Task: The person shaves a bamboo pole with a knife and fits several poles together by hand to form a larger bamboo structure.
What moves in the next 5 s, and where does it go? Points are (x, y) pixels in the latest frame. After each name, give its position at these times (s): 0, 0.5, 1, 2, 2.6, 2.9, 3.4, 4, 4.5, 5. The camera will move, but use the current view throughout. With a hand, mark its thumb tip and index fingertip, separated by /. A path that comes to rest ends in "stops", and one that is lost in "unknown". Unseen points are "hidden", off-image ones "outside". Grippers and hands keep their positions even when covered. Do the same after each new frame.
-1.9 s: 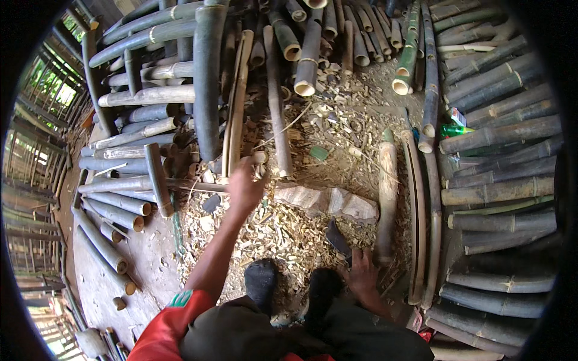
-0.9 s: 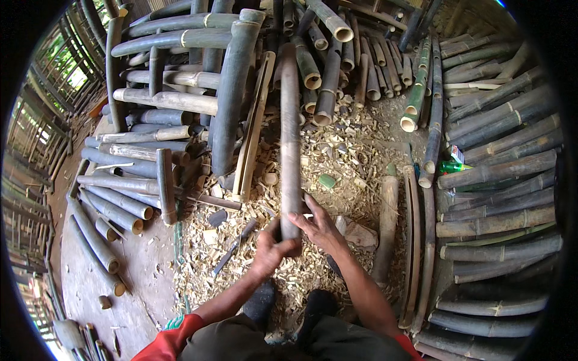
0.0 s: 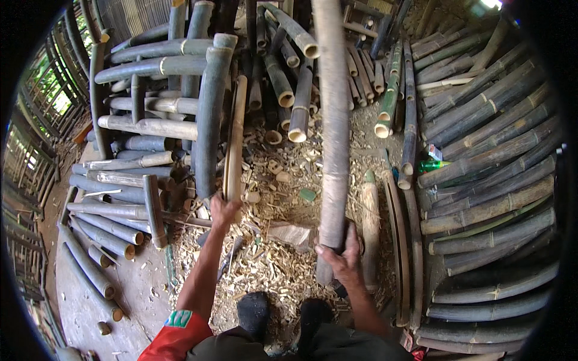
grey-brown bamboo length: (335, 135) (333, 176) (341, 211) (315, 184) (461, 195) (513, 260) (494, 267) (488, 260) (479, 261) (479, 263)
pale split bamboo length: (235, 144) (317, 170) (328, 220) (347, 213) (476, 205) (526, 269) (501, 273) (491, 267) (482, 268) (484, 271)
left hand: (239, 202)/(228, 197) (298, 277)/(296, 253) (299, 291)/(299, 274) (307, 318)/(289, 258) (350, 311)/(369, 253) (269, 262)/(266, 247) (231, 278)/(229, 270) (236, 279)/(233, 272) (246, 283)/(241, 275) (259, 292)/(260, 283)
right hand: (320, 246)/(335, 219) (308, 260)/(316, 237) (306, 273)/(313, 252) (290, 280)/(315, 253) (403, 296)/(430, 242) (454, 291)/(477, 294) (471, 270)/(475, 284) (466, 258)/(474, 274) (465, 261)/(477, 271) (409, 268)/(421, 262)

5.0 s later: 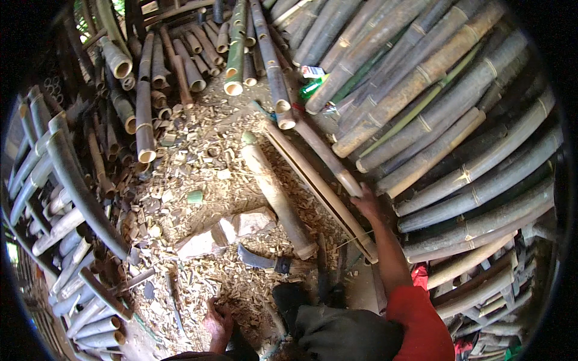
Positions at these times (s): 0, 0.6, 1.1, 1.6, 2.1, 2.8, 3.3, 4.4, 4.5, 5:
split bamboo tied with a strip: (321, 190) (316, 190) (319, 186) (382, 177) (389, 285) (323, 203) (327, 194) (308, 199) stops
thin brown bamboo pole: (343, 176) (332, 189) (336, 186) (397, 180) (397, 280) (342, 200) (345, 188) (352, 204) stops
broad-bladed machete: (268, 263) (268, 263) (268, 263) (268, 263) (268, 263) (268, 263) (268, 263) (375, 207) (375, 214) hidden
slim carving knife: (174, 304) (174, 304) (174, 304) (174, 304) (174, 304) (174, 304) (174, 304) (174, 304) (174, 304) (164, 284)
left hand: (222, 307)/(216, 299) (224, 305)/(217, 298) (225, 304)/(216, 298) (227, 303)/(217, 295) (219, 298)/(213, 290) (226, 321)/(218, 313) (243, 339)/(234, 334) (208, 358)/(205, 353) (201, 338)/(192, 333) (178, 292)/(171, 292)
right hand: (351, 197)/(362, 183) (325, 227)/(344, 187) (327, 225)/(352, 189) (376, 225)/(399, 185) (375, 318)/(404, 289) (336, 233)/(355, 199) (344, 225)/(360, 192) (380, 215)/(382, 197) (377, 221)/(378, 201) (263, 286)/(260, 260)

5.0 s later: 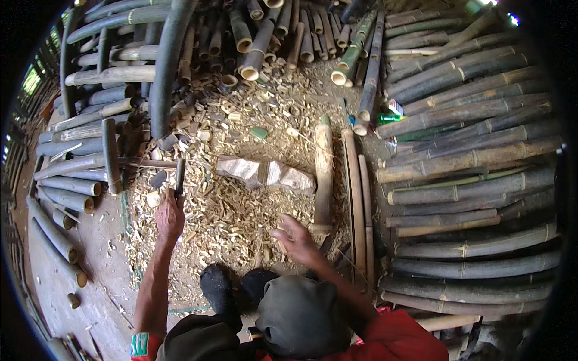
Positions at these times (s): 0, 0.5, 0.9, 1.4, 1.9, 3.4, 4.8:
slim carving knife: (179, 180) (347, 177) hidden hidden hidden hidden hidden
green bamboo pole with holes: (356, 45) (356, 45) (356, 45) (346, 40) (316, 76) outside (174, 203)
notched wooden block: (266, 174) (266, 174) (266, 174) (266, 174) (266, 174) (266, 174) (251, 149)
left hand: (182, 197)/(175, 193) (200, 244)/(198, 238) (165, 289)/(158, 283) (159, 345)/(151, 342) (182, 235)/(182, 226) (36, 208)/(31, 183) (124, 258)/(127, 252)
right hand: (272, 233)/(281, 212) (346, 192)/(351, 182) (337, 116)/(343, 102) (331, 77)/(342, 65) (273, 160)/(274, 158) (253, 115)/(307, 24) (267, 176)/(281, 159)

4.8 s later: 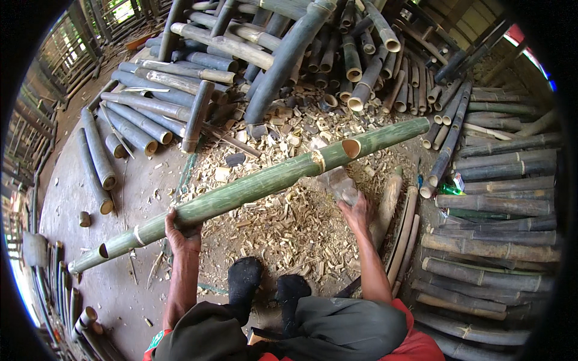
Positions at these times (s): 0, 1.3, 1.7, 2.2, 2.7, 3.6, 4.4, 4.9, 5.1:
green bamboo pole with holes: (248, 188) (204, 218) (212, 217) (216, 214) stops
H-shaped dark bamboo frame: (147, 105) (149, 98) (149, 76) (215, 138) outside outside (188, 165) (207, 176) (213, 175)
left hand: (171, 210)/(176, 207) (186, 212)/(181, 212) (187, 206)/(179, 207) (154, 116)/(208, 103) unknown
right hand: (337, 203)/(354, 193) (196, 98)/(211, 98) (286, 72)/(311, 42) (421, 237)/(424, 215) (375, 209)/(376, 186) (409, 201)/(412, 180) (416, 113)/(423, 97) (408, 128)/(415, 106) (407, 132)/(410, 116)

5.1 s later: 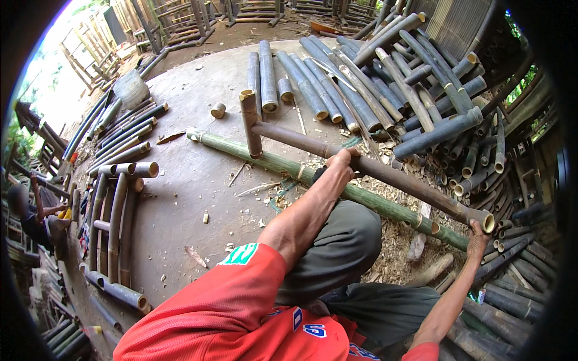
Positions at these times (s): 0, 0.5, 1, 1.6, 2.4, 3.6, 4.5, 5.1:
H-shaped dark bamboo frame: (366, 165) (363, 173) (358, 182) (354, 192) (368, 187) (376, 179) (376, 185) (376, 178)
left hand: (355, 150)/(352, 151) (354, 160)/(351, 160) (355, 182)/(350, 185) (257, 62)/(244, 56) (231, 98)/(237, 95) (238, 96)/(239, 96) (225, 106)/(231, 107) (228, 100)/(233, 103)
right hand: (475, 222)/(481, 215) (463, 229)/(474, 221) (458, 242)/(463, 236) (453, 254)/(459, 244) (458, 237)/(467, 237) (468, 208)/(470, 208) (469, 216)/(472, 218) (471, 203)/(474, 205)

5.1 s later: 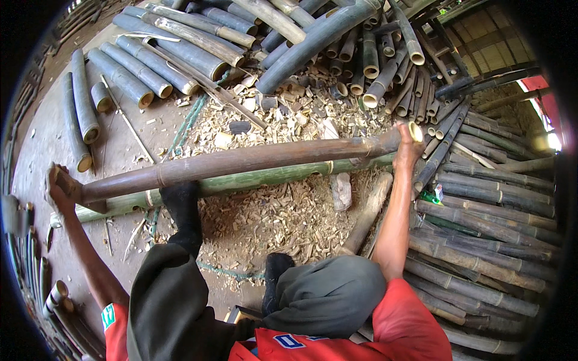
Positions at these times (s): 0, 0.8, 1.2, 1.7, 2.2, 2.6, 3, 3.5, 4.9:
H-shaped dark bamboo frame: (239, 160) (234, 165) (230, 164) (233, 164) (213, 163) (208, 158) (225, 155) (284, 139) (256, 134)
pale thick bamboo mallet: (368, 214) (368, 214) (368, 214) (368, 214) (368, 214) (368, 214) (368, 214) (381, 216) (113, 95)
left hand: (51, 170)/(57, 167) (51, 178)/(57, 174) (48, 181)/(54, 176) (50, 178)/(56, 175) (51, 193)/(47, 186) (59, 160)/(60, 158) (88, 160)/(83, 173) (129, 124)/(120, 133) (139, 136)/(135, 135)
right hand: (401, 120)/(404, 120) (391, 121)/(396, 120) (423, 107)/(411, 111) (389, 89)/(391, 103) (367, 90)/(365, 97) (392, 97)/(388, 101) (365, 221)/(373, 219) (349, 226)/(355, 230) (126, 138)/(152, 103)

